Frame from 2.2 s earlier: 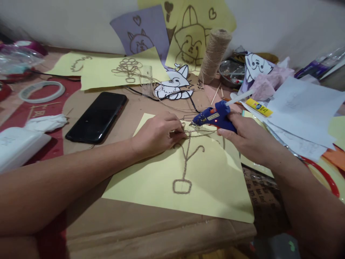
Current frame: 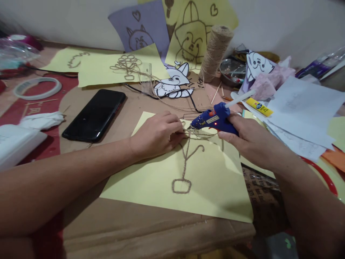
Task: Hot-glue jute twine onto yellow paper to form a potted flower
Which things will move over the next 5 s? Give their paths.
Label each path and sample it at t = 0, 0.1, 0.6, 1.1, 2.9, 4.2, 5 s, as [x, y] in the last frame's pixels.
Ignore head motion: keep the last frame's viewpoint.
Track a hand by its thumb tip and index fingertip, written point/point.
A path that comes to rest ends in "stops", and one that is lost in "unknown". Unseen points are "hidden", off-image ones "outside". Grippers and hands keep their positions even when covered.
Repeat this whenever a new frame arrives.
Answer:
blue hot glue gun: [216, 118] [216, 118] [217, 117] [218, 116] hidden [242, 115] [242, 115]
strand of jute twine: [188, 134] [188, 134] [188, 134] [188, 134] [191, 133] [189, 123] [189, 123]
left hand: [184, 134]/[182, 135] [185, 134]/[182, 135] [184, 133]/[182, 135] [184, 133]/[181, 136] [186, 128]/[185, 127] [179, 122]/[185, 123] [179, 123]/[186, 124]

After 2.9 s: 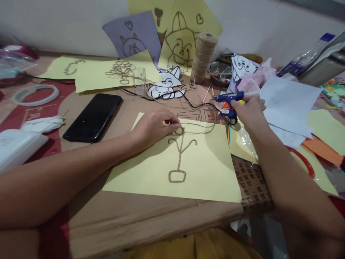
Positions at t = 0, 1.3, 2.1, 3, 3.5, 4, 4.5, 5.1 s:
strand of jute twine: [184, 129] [182, 121] [182, 121] stops
left hand: [180, 125]/[178, 125] [172, 121]/[179, 122] stops

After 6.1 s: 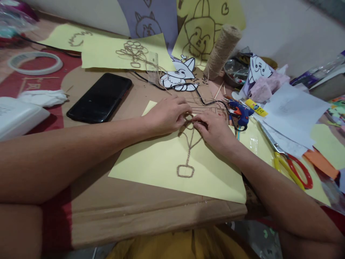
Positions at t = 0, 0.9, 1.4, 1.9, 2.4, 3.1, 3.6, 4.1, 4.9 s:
left hand: [182, 115]/[190, 115] [181, 115]/[187, 117] [191, 126]/[193, 121] [192, 124]/[193, 125] [190, 123]/[191, 124] [189, 121]/[189, 122] [179, 112]/[187, 115] [180, 115]/[188, 118] [187, 122]/[189, 122]
right hand: [194, 124]/[189, 124] [193, 121]/[191, 125] [202, 113]/[199, 125] [202, 114]/[203, 112] [200, 118]/[197, 112] [195, 124]/[191, 124] [197, 121]/[194, 123] [196, 122]/[191, 124] [193, 126]/[189, 123]

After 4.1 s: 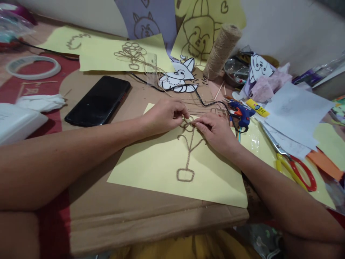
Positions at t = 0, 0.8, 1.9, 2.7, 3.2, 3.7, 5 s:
scissors with red and yellow handles: [282, 153] [282, 153] [282, 153] [282, 153] [288, 158] [293, 161] [224, 141]
strand of jute twine: [191, 122] [190, 123] [195, 125] [197, 126] [196, 123] [196, 123] [194, 122]
left hand: [179, 118]/[187, 120] [187, 124]/[189, 124] [190, 127]/[191, 122] [191, 123]/[191, 124] [190, 122]/[190, 121] [191, 120]/[190, 122] [193, 120]/[190, 121]
right hand: [196, 124]/[191, 126] [193, 128]/[189, 125] [199, 129]/[196, 126] [245, 110]/[247, 108] unknown

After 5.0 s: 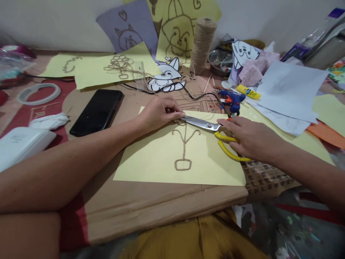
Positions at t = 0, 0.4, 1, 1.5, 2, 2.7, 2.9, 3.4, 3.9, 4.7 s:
scissors with red and yellow handles: [217, 129] [216, 130] [218, 132] [225, 148] [220, 148] stops
strand of jute twine: [185, 116] [185, 116] [184, 115] [183, 110] [182, 108] [183, 109] [183, 108] [184, 109] [187, 108] [207, 79]
left hand: [183, 115]/[181, 116] [183, 115]/[181, 117] [182, 113]/[179, 115] [179, 109]/[177, 113] [179, 109]/[177, 113] [180, 109]/[178, 113] [180, 109]/[177, 113] [180, 109]/[178, 113] [180, 109]/[177, 113] [184, 88]/[185, 75]
right hand: [230, 138]/[219, 123] [230, 140]/[217, 125] [232, 136]/[220, 125] [239, 156]/[222, 141] [207, 122]/[187, 116] [201, 115]/[182, 116] [199, 122]/[183, 118] [194, 120]/[184, 117] [194, 118]/[185, 114] [238, 86]/[232, 87]

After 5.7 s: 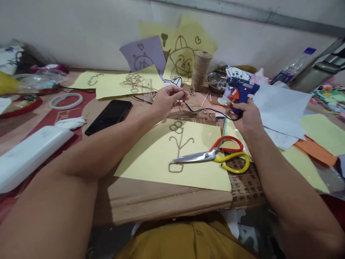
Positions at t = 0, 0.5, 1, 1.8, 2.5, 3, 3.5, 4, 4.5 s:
blue hot glue gun: [243, 91] [218, 100] [216, 101] [214, 102] [214, 102] [214, 103] [214, 103] [217, 101] [218, 100]
left hand: [186, 94]/[184, 93] [187, 101]/[185, 104] [188, 103]/[184, 104] [188, 104]/[185, 105] [188, 104]/[186, 105] stops
right hand: [233, 107]/[236, 98] [211, 109]/[213, 109] unknown

